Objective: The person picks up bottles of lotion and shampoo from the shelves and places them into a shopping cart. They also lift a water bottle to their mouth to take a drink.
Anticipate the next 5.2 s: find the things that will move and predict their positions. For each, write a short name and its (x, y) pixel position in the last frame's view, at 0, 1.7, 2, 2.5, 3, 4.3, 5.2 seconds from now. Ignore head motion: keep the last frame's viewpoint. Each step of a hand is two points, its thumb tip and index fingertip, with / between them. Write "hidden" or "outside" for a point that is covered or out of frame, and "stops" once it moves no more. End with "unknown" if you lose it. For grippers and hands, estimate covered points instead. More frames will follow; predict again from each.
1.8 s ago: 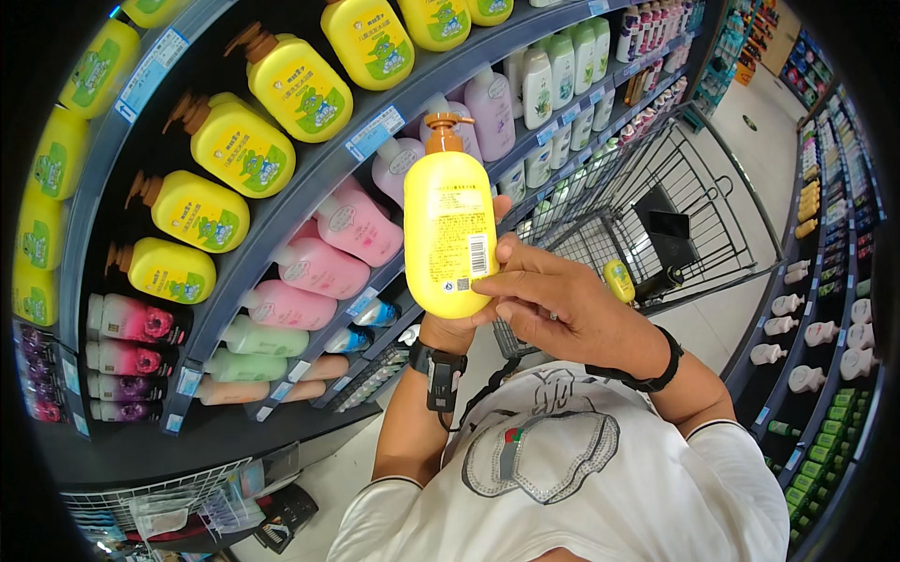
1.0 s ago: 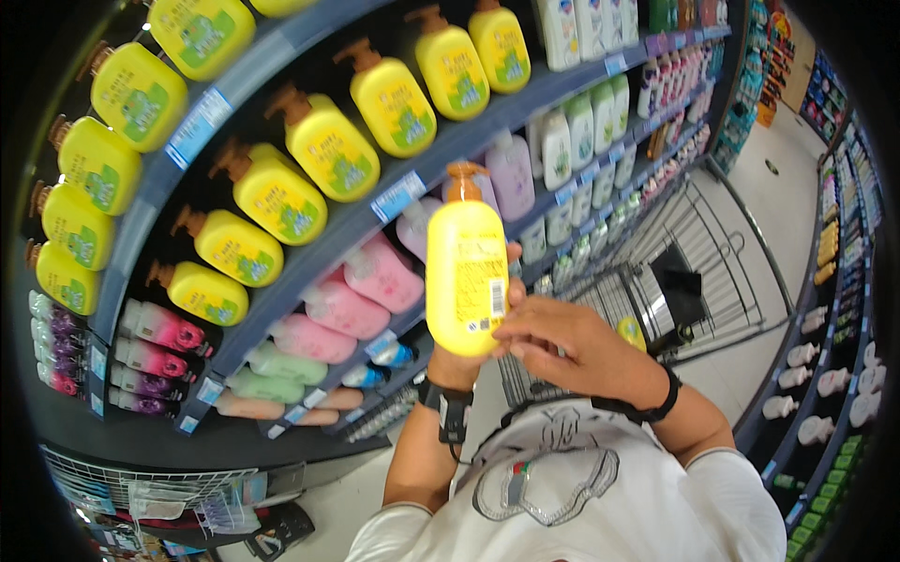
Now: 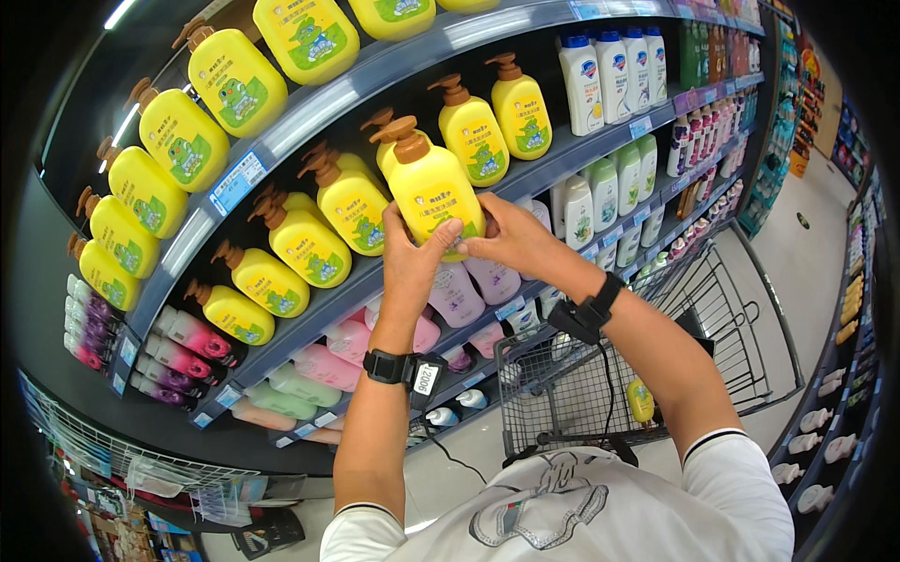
yellow pump bottle: (435, 194) (413, 171) stops
yellow pump bottle: (640, 400) (640, 400) (640, 400) (640, 400) (638, 403) (625, 350) (486, 353)
left hand: (457, 222)/(420, 200) (450, 222)/(407, 199) (441, 230)/(399, 207) (532, 367)/(525, 355) (560, 390)/(553, 383) (559, 400)/(554, 393) (476, 349)/(482, 334)
right hand: (459, 248)/(463, 209) (442, 203)/(455, 186) (434, 207)/(445, 193) (643, 313)/(644, 314) (631, 397)/(650, 382) (633, 329)/(632, 337) (532, 344)/(491, 366)

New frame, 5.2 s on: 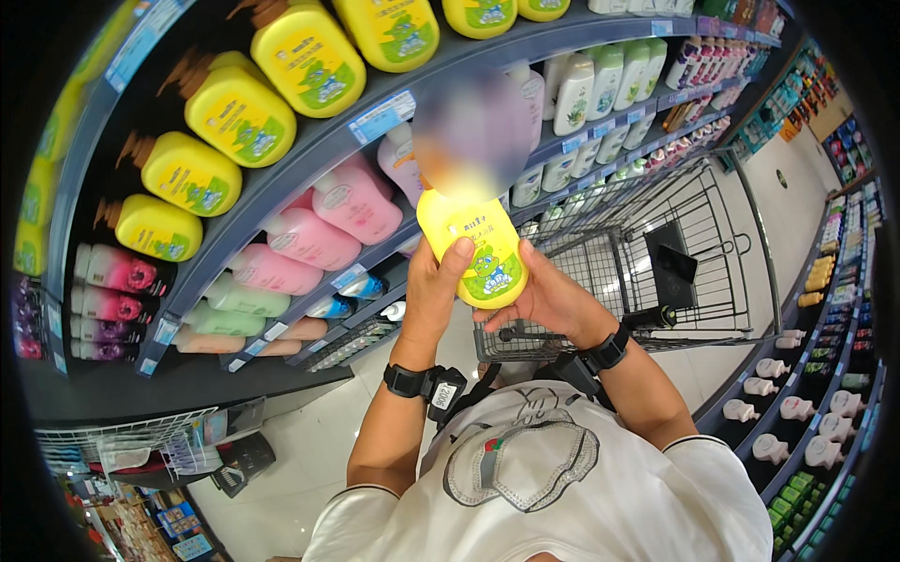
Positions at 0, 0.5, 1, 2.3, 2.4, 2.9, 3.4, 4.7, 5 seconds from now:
yellow pump bottle: (472, 242) (417, 259) (357, 267) (267, 264) (254, 267) (209, 243) (189, 199) (196, 167) (189, 172)
left hand: (464, 237)/(465, 218) (390, 252)/(405, 221) (305, 257)/(367, 222) (264, 283)/(283, 238) (255, 286)/(271, 242) (233, 260)/(220, 223) (218, 217)/(190, 201) (225, 185)/(195, 178) (231, 215)/(198, 205)
right hand: (530, 234)/(474, 258) (484, 244)/(427, 268) (412, 327)/(401, 249) (322, 314)/(311, 253) (309, 311)/(295, 255) (261, 273)/(258, 227) (262, 223)/(251, 182) (258, 222)/(243, 172) (261, 222)/(237, 179)

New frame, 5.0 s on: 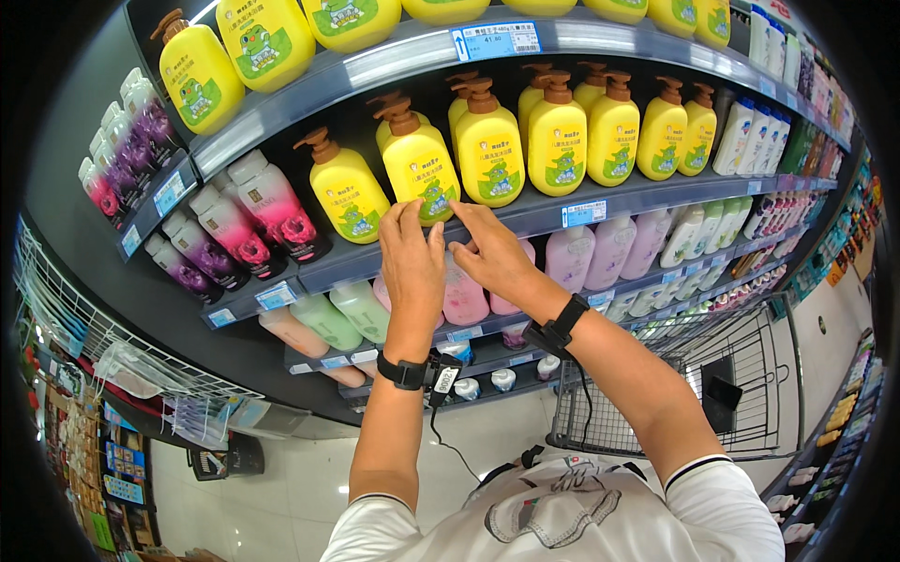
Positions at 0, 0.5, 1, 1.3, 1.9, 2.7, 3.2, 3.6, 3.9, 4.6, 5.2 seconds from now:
black water bottle with green flip lid: (692, 438) (692, 438) (692, 438) (692, 438) (692, 438) (681, 438) (693, 399) (696, 416) (703, 367) (774, 380) (771, 429)
left hand: (436, 227)/(410, 201) (439, 228)/(414, 201) (532, 374)/(526, 355) (560, 429)/(556, 410) (597, 419)/(591, 404) (613, 418)/(598, 406) (638, 424)/(632, 386) (662, 456)/(668, 412) (682, 425)/(667, 376) (735, 426)/(725, 373) (731, 457)/(719, 394)
right hand: (455, 248)/(452, 201) (454, 249)/(452, 207) (542, 352)/(540, 339) (580, 413)/(583, 406) (696, 423)/(708, 415) (682, 441)/(696, 430) (695, 415)/(705, 392) (718, 428)/(714, 392) (720, 373)/(710, 350) (783, 380)/(780, 346) (782, 478)/(787, 390)

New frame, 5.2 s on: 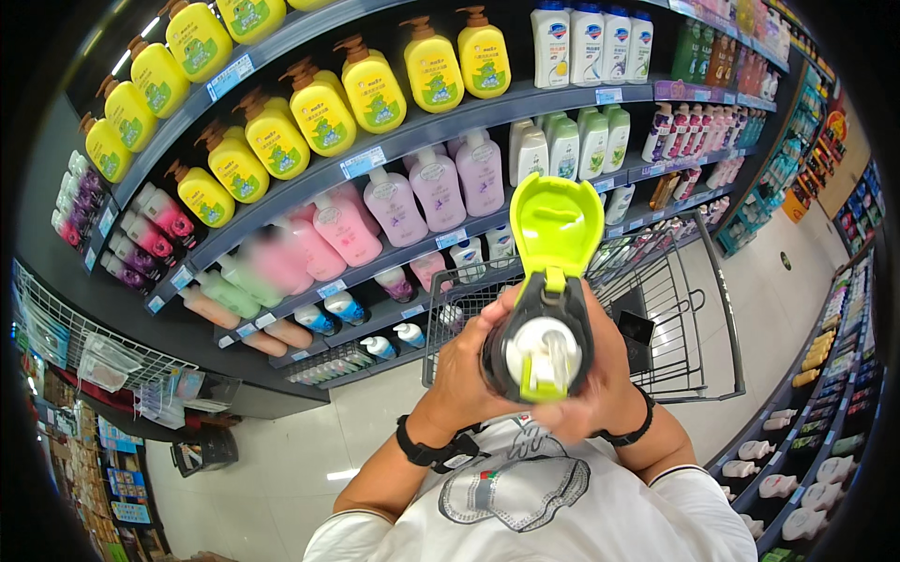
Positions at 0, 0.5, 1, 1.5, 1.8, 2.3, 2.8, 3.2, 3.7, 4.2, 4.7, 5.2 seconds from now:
black water bottle with green flip lid: (540, 344) (525, 480) (532, 472) (556, 456) (568, 446) (636, 376) (605, 343) (575, 344) (562, 346) (575, 340) (619, 341) (638, 339)
gray wire shopping cart: (598, 316) (598, 316) (598, 316) (598, 316) (598, 316) (598, 316) (598, 316) (598, 316) (598, 316) (607, 323) (620, 322) (660, 308)
left hand: (539, 388)/(503, 308) (509, 403)/(488, 375) (509, 393)/(492, 360) (531, 388)/(521, 353) (542, 386)/(534, 349) (576, 391)/(575, 340) (565, 417)/(572, 338) (544, 411)/(548, 346) (558, 390)/(561, 340) (576, 364)/(566, 326) (619, 362)/(605, 328) (640, 360)/(625, 326)
right hand: (523, 416)/(528, 284) (516, 475)/(495, 463) (532, 448)/(529, 447) (550, 436)/(546, 430) (555, 437)/(554, 431) (672, 446)/(699, 289) (631, 348)/(626, 307) (561, 337)/(592, 286) (535, 359)/(571, 308) (722, 368)/(737, 359) (727, 359)/(734, 358) (765, 335)/(774, 328)

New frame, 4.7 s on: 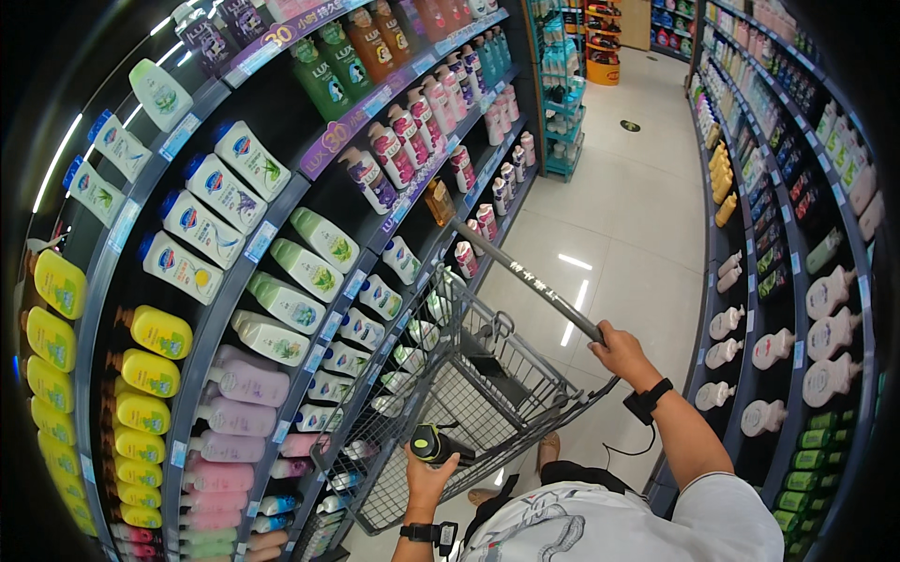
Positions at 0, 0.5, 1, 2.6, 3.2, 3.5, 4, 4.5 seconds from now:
black water bottle with green flip lid: (437, 447) (450, 436) (466, 411) (527, 213) (524, 206) stops
gray wire shopping cart: (461, 386) (495, 339) (532, 303) (562, 223) (560, 208) (559, 207) (535, 220) (504, 218)
left hand: (458, 455)/(424, 435) (472, 445)/(438, 425) (488, 426)/(456, 403) (537, 229)/(522, 214) (534, 218)/(517, 206) (533, 219)/(510, 210) (491, 227)/(474, 226) (307, 285)/(294, 282)
right hand: (591, 346)/(600, 335) (626, 276)/(631, 260) (568, 380)/(569, 363) (605, 268)/(620, 261) (604, 254)/(618, 246) (603, 256)/(617, 246) (603, 245)/(611, 240) (568, 211)/(578, 217)

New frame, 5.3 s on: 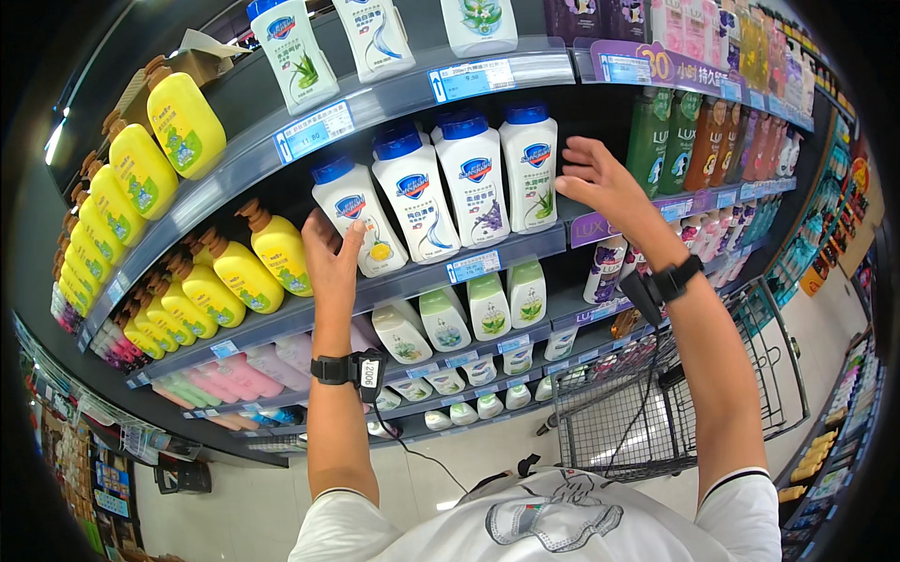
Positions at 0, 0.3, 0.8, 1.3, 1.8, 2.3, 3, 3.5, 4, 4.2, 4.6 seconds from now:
white blue-capped bottle with lemon label: (360, 216) (359, 218) (359, 216) (357, 220) (349, 226) (453, 303) (671, 389) (677, 403) (681, 397) stops
white blue-capped bottle with aloe label: (530, 169) (531, 168) (536, 168) (548, 174) (545, 179) (680, 286) (698, 424) (690, 427) (682, 435) (687, 434) hidden
left hand: (360, 223)/(328, 207) (357, 212)/(338, 200) (355, 199)/(339, 184) (352, 207)/(343, 191) (347, 217)/(331, 197) (453, 318)/(425, 255) (675, 397)/(681, 381) (679, 403)/(686, 393) (677, 397)/(686, 383) (684, 400)/(688, 382) (674, 399)/(671, 374)
right hand: (561, 180)/(568, 149) (528, 156)/(536, 133) (526, 152)/(542, 128) (545, 171)/(548, 136) (544, 184)/(546, 144) (689, 274)/(692, 246) (699, 416)/(709, 412) (692, 432)/(700, 426) (685, 440)/(696, 440) (690, 435)/(702, 438) (700, 413)/(704, 413)

